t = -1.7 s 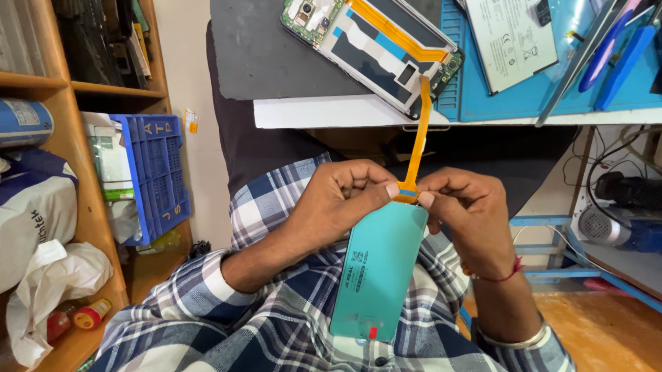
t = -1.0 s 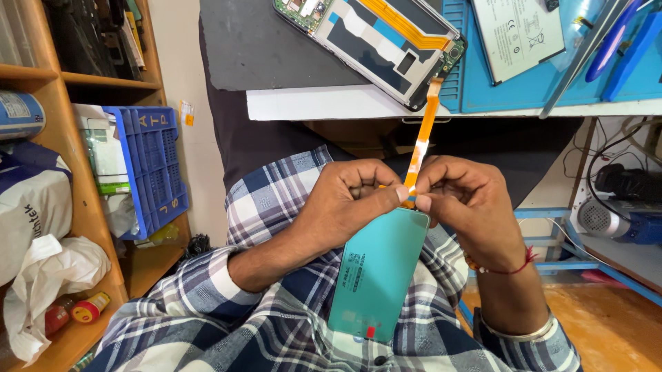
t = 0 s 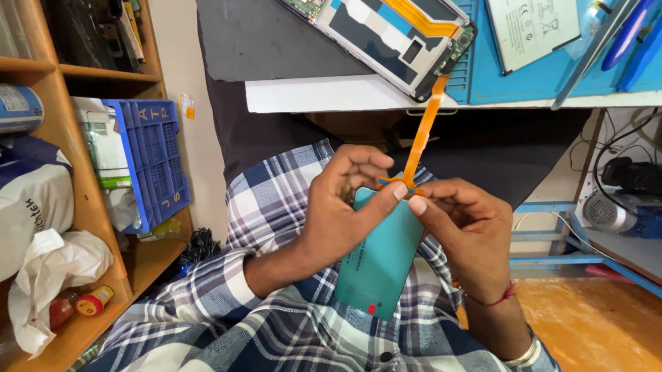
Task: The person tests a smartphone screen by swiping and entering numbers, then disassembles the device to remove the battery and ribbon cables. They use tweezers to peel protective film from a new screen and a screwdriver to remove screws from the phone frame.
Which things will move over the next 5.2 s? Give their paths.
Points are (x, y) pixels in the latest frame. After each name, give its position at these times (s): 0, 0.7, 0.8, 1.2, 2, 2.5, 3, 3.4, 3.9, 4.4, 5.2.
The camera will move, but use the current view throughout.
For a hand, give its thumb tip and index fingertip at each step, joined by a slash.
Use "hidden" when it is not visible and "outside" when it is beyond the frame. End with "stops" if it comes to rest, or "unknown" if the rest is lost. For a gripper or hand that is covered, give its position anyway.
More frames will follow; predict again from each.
teal-backed phone screen with orange ribbon cable: (381, 255) (379, 256) (379, 257) (379, 256) (373, 250) (380, 252) (377, 246) (383, 247) (394, 231) (391, 222) (394, 220)
metal tweezers: (595, 43) (595, 43) (595, 43) (595, 43) (595, 43) (595, 43) (605, 67) outside (641, 160) (543, 238) (562, 239)
small blue protective film strip: (391, 183) hidden hidden hidden hidden (393, 186) (399, 176) (407, 180) (413, 146) (408, 130) (413, 131)
left hand: (398, 190)/(387, 167) (407, 201)/(397, 189) (407, 204)/(397, 190) (404, 201)/(391, 193) (394, 196)/(395, 177) (402, 202)/(415, 198) (401, 185)/(417, 190) (415, 190)/(426, 195) (424, 166)/(439, 165) (421, 149)/(441, 141) (425, 154)/(443, 150)
right hand: (417, 200)/(417, 192) (412, 210)/(416, 198) (413, 210)/(416, 198) (412, 210)/(415, 198) (408, 206)/(409, 195) (560, 95)/(574, 97) (595, 124)/(598, 96) outside outside/(660, 168) (538, 229)/(528, 185) (525, 213)/(535, 174)

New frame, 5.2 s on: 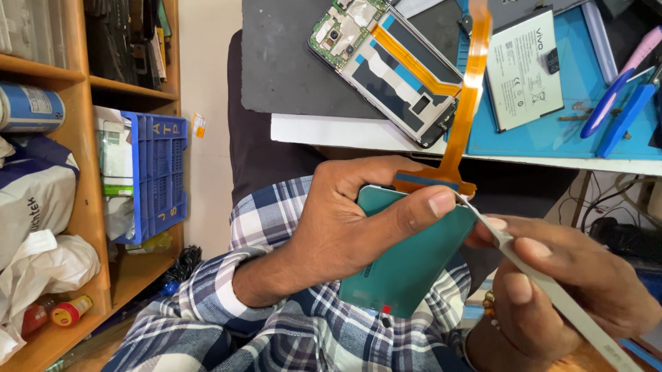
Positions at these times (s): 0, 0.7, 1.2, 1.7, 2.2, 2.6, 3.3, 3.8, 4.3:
metal tweezers: (548, 287) (517, 283) (531, 283) (552, 283) (546, 289) (541, 290) (545, 295) (546, 291) (542, 290)
small blue protective film strip: (426, 181) (417, 179) (419, 182) (418, 190) (419, 191) (415, 198) (417, 197) (416, 193) (415, 189)
right hand: (516, 259)/(526, 226) (491, 272)/(506, 251) (512, 271)/(510, 253) (535, 273)/(524, 245) (528, 272)/(526, 235) (520, 279)/(523, 250) (528, 283)/(527, 245) (528, 281)/(528, 243) (515, 274)/(523, 239)

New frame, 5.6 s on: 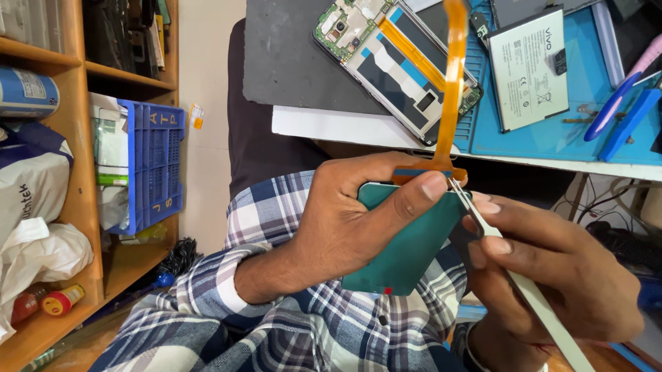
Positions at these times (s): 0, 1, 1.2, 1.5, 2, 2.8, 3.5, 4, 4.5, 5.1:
teal-backed phone screen with orange ribbon cable: (403, 241) (399, 242) (399, 245) (393, 252) (386, 269) (385, 277) (383, 279) (381, 280) (385, 275) (386, 275)
metal tweezers: (514, 273) (484, 276) (535, 260) (543, 236) (464, 231) (455, 233) (452, 233) (450, 234) (460, 238) (465, 241)
small blue protective film strip: (419, 173) (407, 165) (422, 173) (427, 187) (406, 214) (397, 219) (394, 222) (390, 225) (399, 219) (401, 224)
left hand: (429, 186)/(448, 186) (423, 177)/(443, 174) (434, 190)/(448, 191) (436, 204)/(433, 194) (401, 222)/(406, 218) (377, 215)/(383, 215) (372, 216)/(380, 218) (369, 220)/(378, 221) (392, 239)/(383, 209) (390, 235)/(386, 206)
right hand: (470, 243)/(497, 228) (449, 233)/(471, 234) (487, 233)/(521, 226) (476, 211)/(509, 195) (426, 215)/(456, 198) (410, 222)/(440, 203) (408, 225)/(439, 204) (405, 227)/(437, 205) (411, 226)/(449, 207) (415, 230)/(453, 213)

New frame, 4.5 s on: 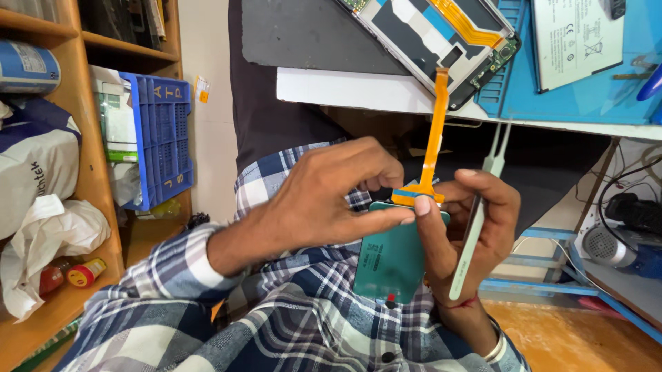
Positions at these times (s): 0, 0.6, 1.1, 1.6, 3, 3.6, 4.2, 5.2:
metal tweezers: (479, 212) (484, 215) (487, 207) (480, 201) (477, 203) (476, 202) (473, 201) (467, 198)
left hand: (402, 214)/(392, 181) (400, 210)/(396, 177) (403, 200)/(397, 178) (409, 211)/(403, 191) (405, 211)/(394, 195) (404, 209)/(391, 194) (398, 208)/(389, 196) (319, 151)/(308, 147)
right hand: (423, 200)/(467, 179) (428, 204)/(471, 185) (431, 196)/(473, 179) (426, 201)/(461, 175) (420, 203)/(457, 183) (417, 201)/(454, 180) (415, 200)/(450, 177) (403, 208)/(444, 173)

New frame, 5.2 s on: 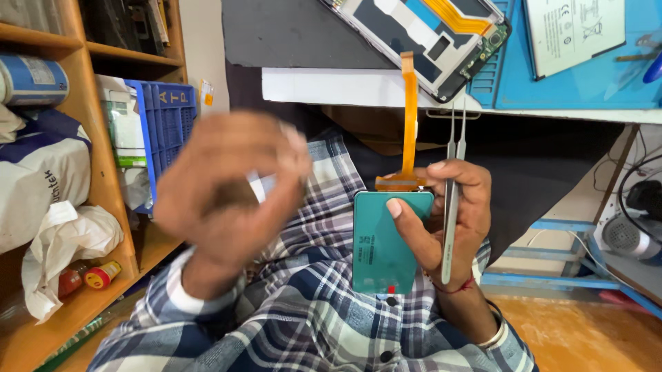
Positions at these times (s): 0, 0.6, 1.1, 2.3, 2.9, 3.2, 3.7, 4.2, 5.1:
teal-backed phone screen with orange ribbon cable: (389, 242) (387, 242) (393, 243) (399, 242) (399, 241) (406, 243) (402, 248) (402, 246) (399, 251)
metal tweezers: (452, 194) (451, 197) (461, 199) (620, 19) (612, 38) stops
left hand: (301, 151)/(286, 149) (297, 44)/(283, 28) (299, 68)/(285, 59) (397, 203)/(407, 184) (401, 202)/(410, 182) (406, 209)/(416, 189) (404, 215)/(418, 192) (398, 214)/(411, 185) (418, 187)/(456, 207)
right hand: (396, 203)/(437, 166) (399, 204)/(439, 172) (408, 205)/(451, 173) (651, 4)/outside (575, 111)/(580, 89) (425, 215)/(442, 187) (424, 221)/(431, 209) (419, 214)/(420, 209) (412, 226)/(418, 219)

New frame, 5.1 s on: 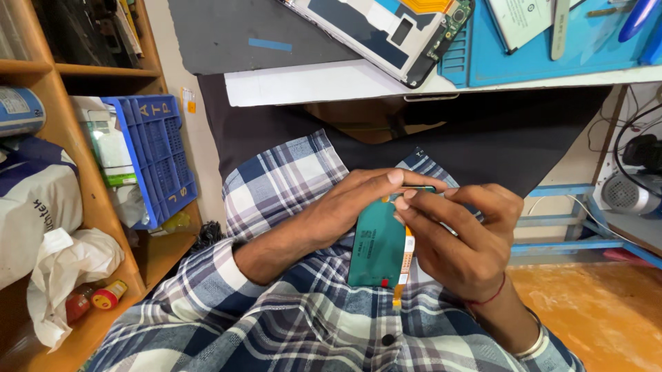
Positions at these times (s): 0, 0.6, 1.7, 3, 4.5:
teal-backed phone screen with orange ribbon cable: (386, 239) (385, 240) (380, 242) (382, 234) (520, 181)
left hand: (397, 173)/(439, 190) (401, 184)/(431, 187) (392, 207)/(422, 184) (378, 200)/(415, 187) (384, 93)/(459, 61)
right hand: (396, 213)/(401, 205) (393, 215)/(395, 206) (422, 251)/(423, 214) (415, 195)/(456, 116) (400, 187)/(561, 56)

